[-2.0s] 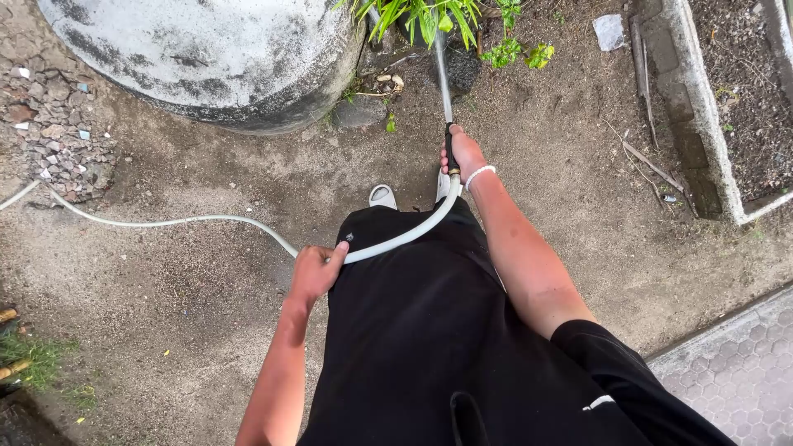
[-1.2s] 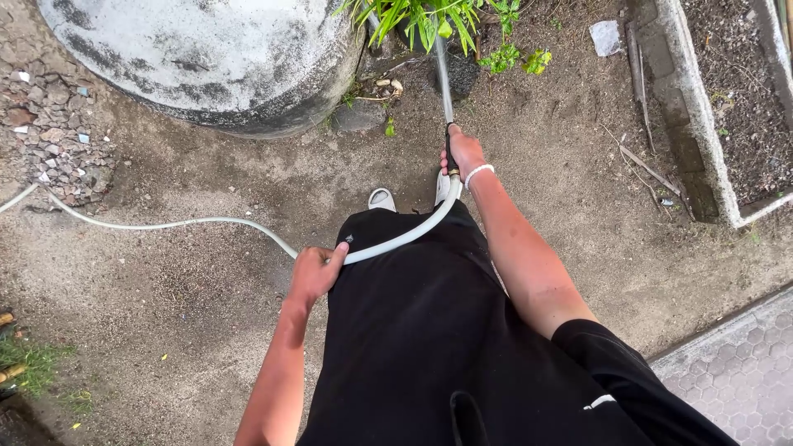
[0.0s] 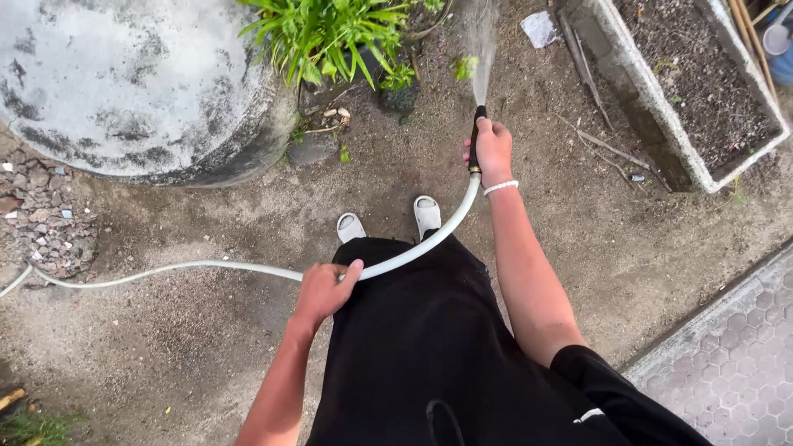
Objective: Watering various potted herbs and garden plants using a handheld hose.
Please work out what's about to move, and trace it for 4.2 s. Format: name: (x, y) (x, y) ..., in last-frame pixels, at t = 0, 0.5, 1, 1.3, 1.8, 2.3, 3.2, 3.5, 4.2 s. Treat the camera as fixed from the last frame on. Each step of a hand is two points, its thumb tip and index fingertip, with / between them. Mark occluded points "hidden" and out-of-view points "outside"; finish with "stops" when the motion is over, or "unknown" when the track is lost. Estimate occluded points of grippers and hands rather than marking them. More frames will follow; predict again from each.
white garden hose with black spray nozzle: (432, 242) (483, 226) (489, 221) (487, 218) (483, 219) (481, 219) (479, 219) (478, 219) (488, 218)
left hand: (362, 266)/(345, 299) (413, 261)/(404, 291) (422, 257)/(414, 288) (420, 255)/(410, 286) (416, 257)/(409, 286) stops
right hand: (481, 119)/(476, 129) (523, 102)/(518, 115) (526, 101)/(514, 116) (521, 101)/(508, 116) (518, 103)/(504, 118) (517, 103)/(503, 118) (515, 101)/(501, 118) (514, 102)/(500, 118) (541, 98)/(523, 113)

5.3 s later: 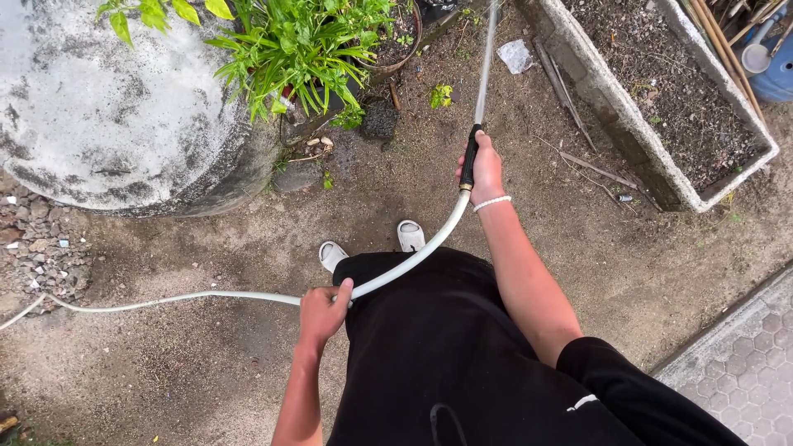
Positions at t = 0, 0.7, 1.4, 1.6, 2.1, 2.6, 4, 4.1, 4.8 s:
white garden hose with black spray nozzle: (425, 253) (426, 252) (427, 251) (429, 243) stops
left hand: (351, 286)/(343, 317) (350, 287)/(339, 318) (353, 285)/(348, 312) (384, 275)/(372, 297) (399, 268)/(383, 291) (396, 269)/(380, 294) (391, 273)/(377, 300) stops
right hand: (480, 133)/(465, 147) (477, 133)/(464, 147) (477, 134)/(464, 148) (470, 137)/(459, 151) (471, 137)/(458, 150) (468, 139)/(454, 154) (463, 143)/(450, 157) stops

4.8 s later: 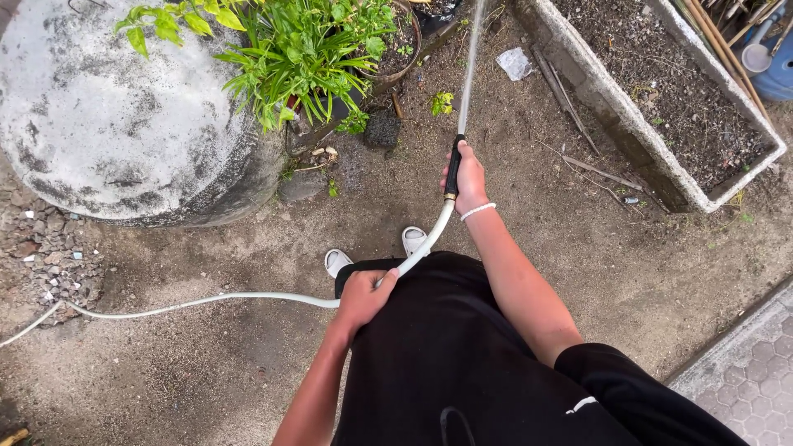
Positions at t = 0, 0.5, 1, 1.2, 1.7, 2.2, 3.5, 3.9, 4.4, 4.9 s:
right hand: (462, 143)/(449, 158) (459, 143)/(447, 158) (461, 143)/(448, 158) (461, 143)/(448, 158) (460, 143)/(448, 158) (460, 142)/(447, 157) (458, 139)/(446, 154) (451, 138)/(438, 154) (431, 140)/(420, 156) (434, 145)/(431, 156)

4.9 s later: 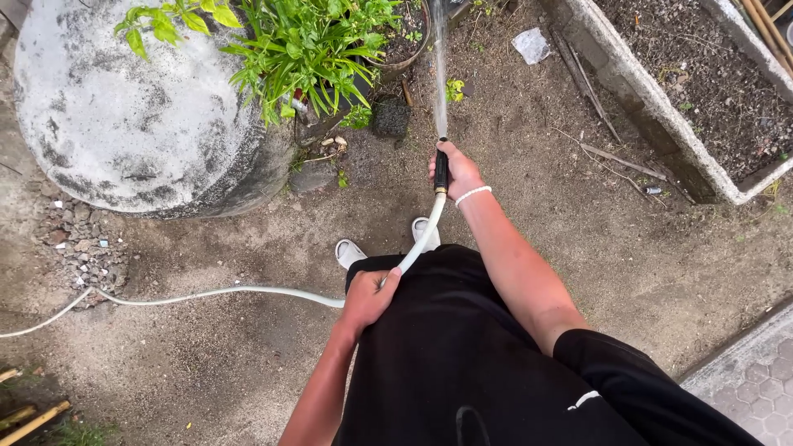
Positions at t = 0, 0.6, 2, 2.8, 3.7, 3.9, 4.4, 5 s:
white garden hose with black spray nozzle: (428, 234) (435, 217) outside outside outside outside outside outside
left hand: (395, 269)/(377, 299) (403, 254)/(387, 283) outside outside outside outside outside outside
right hand: (438, 143)/(435, 155) (440, 121)/(445, 136) outside outside outside outside outside outside

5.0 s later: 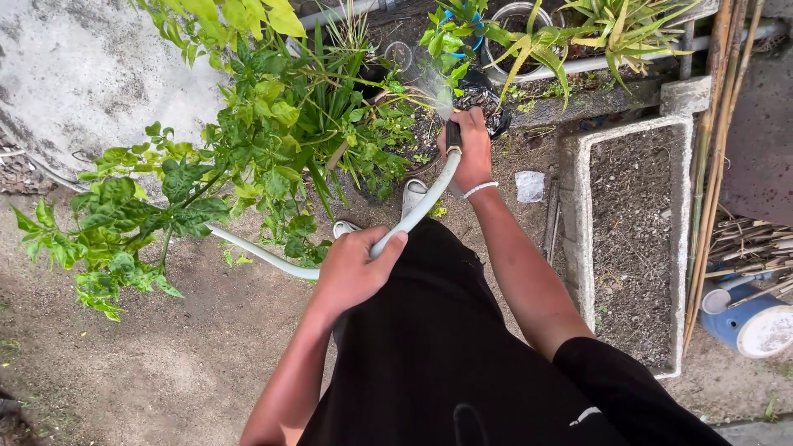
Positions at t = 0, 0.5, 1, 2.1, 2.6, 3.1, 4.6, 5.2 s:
white garden hose with black spray nozzle: (431, 198) (437, 202) (438, 200) (412, 203) (419, 208) (446, 220) (374, 424) outside
left hand: (398, 239)/(386, 265) (402, 244)/(386, 269) (404, 239)/(391, 263) (384, 253)/(377, 278) (389, 255)/(378, 281) (399, 258)/(383, 283) outside outside
right hand: (441, 132)/(449, 122) (455, 136)/(458, 124) (465, 143)/(471, 127) (420, 147)/(421, 129) (431, 152)/(434, 134) (493, 155)/(512, 141) (469, 393)/(465, 386) outside

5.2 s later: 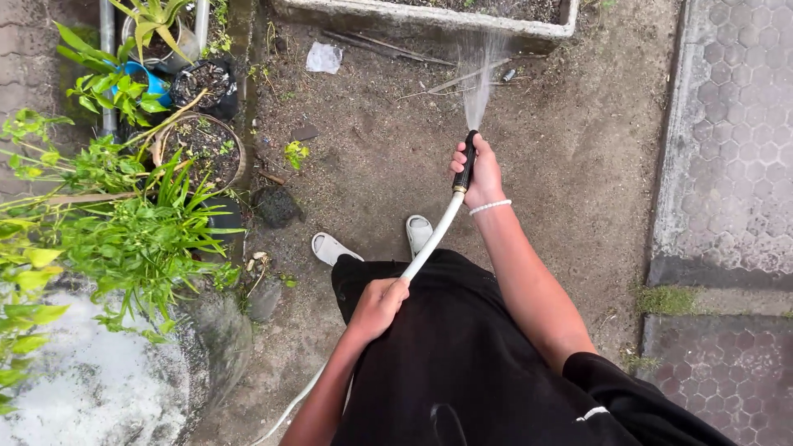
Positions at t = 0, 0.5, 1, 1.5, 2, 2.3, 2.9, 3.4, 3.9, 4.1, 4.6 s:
white garden hose with black spray nozzle: (437, 235) (450, 242) (415, 254) (414, 252) (415, 252) (420, 250) (425, 250) (429, 247) (437, 249) (441, 250) (452, 253)
left hand: (406, 280)/(390, 304) (434, 294)/(427, 321) (412, 307)/(412, 334) (409, 305)/(406, 331) (409, 305)/(408, 330) (413, 303)/(411, 328) (415, 302)/(412, 327) (417, 299)/(412, 323) (421, 299)/(416, 324) (424, 299)/(418, 322) (426, 298)/(421, 318)
right hand: (475, 134)/(464, 142) (451, 136)/(443, 147) (395, 145)/(391, 155) (402, 139)/(396, 151) (402, 138)/(394, 150) (411, 138)/(402, 150) (425, 139)/(415, 148) (437, 140)/(427, 148) (454, 142)/(445, 150) (465, 145)/(454, 153) (492, 156)/(481, 160)

